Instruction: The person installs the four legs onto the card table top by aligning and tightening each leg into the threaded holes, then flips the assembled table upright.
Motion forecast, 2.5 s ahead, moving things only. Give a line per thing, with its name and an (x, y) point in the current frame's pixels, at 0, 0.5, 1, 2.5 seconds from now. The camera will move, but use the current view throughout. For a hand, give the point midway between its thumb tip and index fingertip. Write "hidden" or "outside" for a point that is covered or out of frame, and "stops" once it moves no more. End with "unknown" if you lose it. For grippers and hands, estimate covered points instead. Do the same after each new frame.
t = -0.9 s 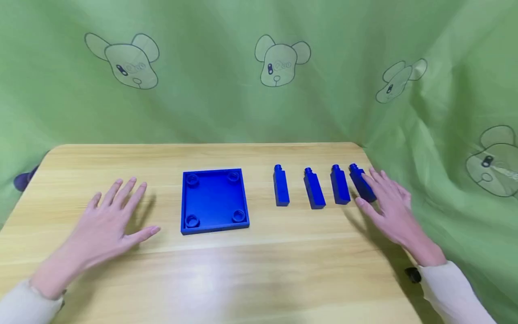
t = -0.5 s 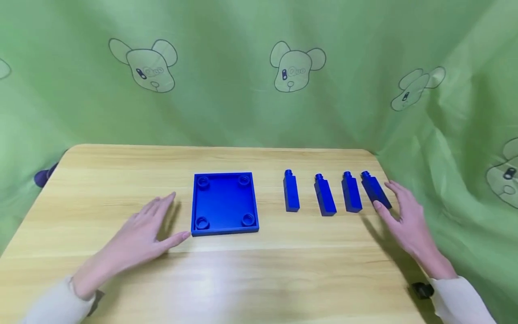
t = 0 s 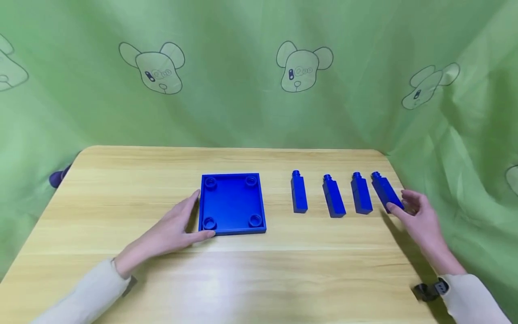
blue plastic table leg: (386, 192) (387, 192) (393, 194) (330, 175)
right hand: (406, 197) (406, 204) (411, 200) (351, 170)

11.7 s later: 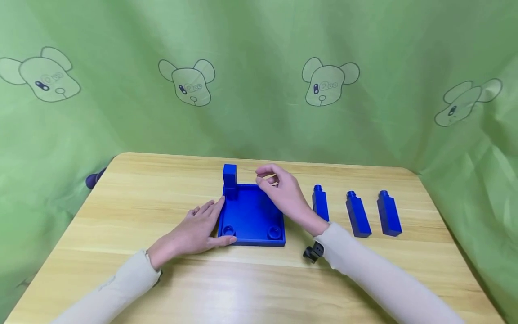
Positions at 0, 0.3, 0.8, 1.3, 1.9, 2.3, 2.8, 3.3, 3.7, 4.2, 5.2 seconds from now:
blue plastic table leg: (388, 214) (388, 214) (388, 214) (388, 214) (388, 214) (388, 214) (390, 212) (392, 211) (397, 210) (410, 211) (387, 205)
right hand: (269, 175) (283, 177) (314, 186) (348, 194) (380, 205) (399, 213) (409, 218) (411, 221) (416, 219) (434, 211) (406, 200)

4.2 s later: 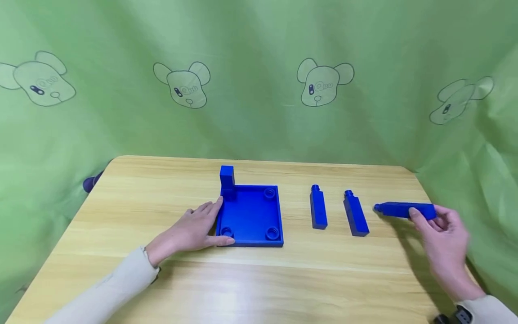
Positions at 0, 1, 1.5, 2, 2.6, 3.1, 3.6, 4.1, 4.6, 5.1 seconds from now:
blue plastic table leg: (405, 210) (383, 204) (355, 198) (331, 188) (299, 182) (282, 179) (276, 178) (273, 179) stops
right hand: (430, 209) (402, 198) (374, 192) (349, 182) (316, 177) (298, 171) (292, 170) (287, 173) (283, 173) (285, 177)

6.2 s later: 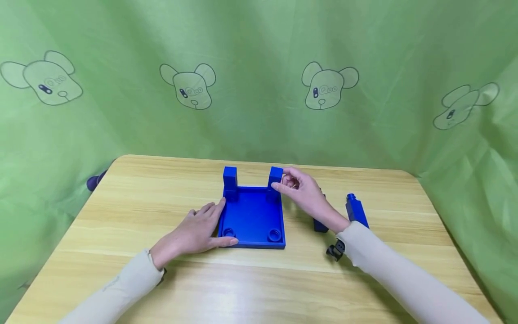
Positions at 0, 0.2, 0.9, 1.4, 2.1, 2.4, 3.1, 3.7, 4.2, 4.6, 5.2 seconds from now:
right hand: (288, 183) (288, 182) (286, 182) (290, 186) (287, 183) (288, 182) (286, 184) (286, 183) (285, 181) (295, 180) (331, 187)

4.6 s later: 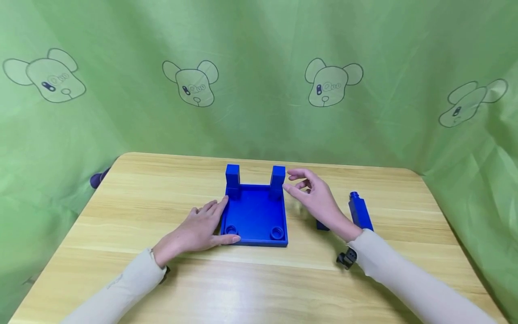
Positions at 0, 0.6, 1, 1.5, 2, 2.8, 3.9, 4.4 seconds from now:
blue plastic table leg: (360, 213) (360, 213) (360, 213) (361, 214) (362, 214) (373, 211) (360, 201) (329, 200)
right hand: (298, 179) (335, 186) (360, 200) (373, 215) (378, 223) (393, 211) (377, 196) (346, 195)

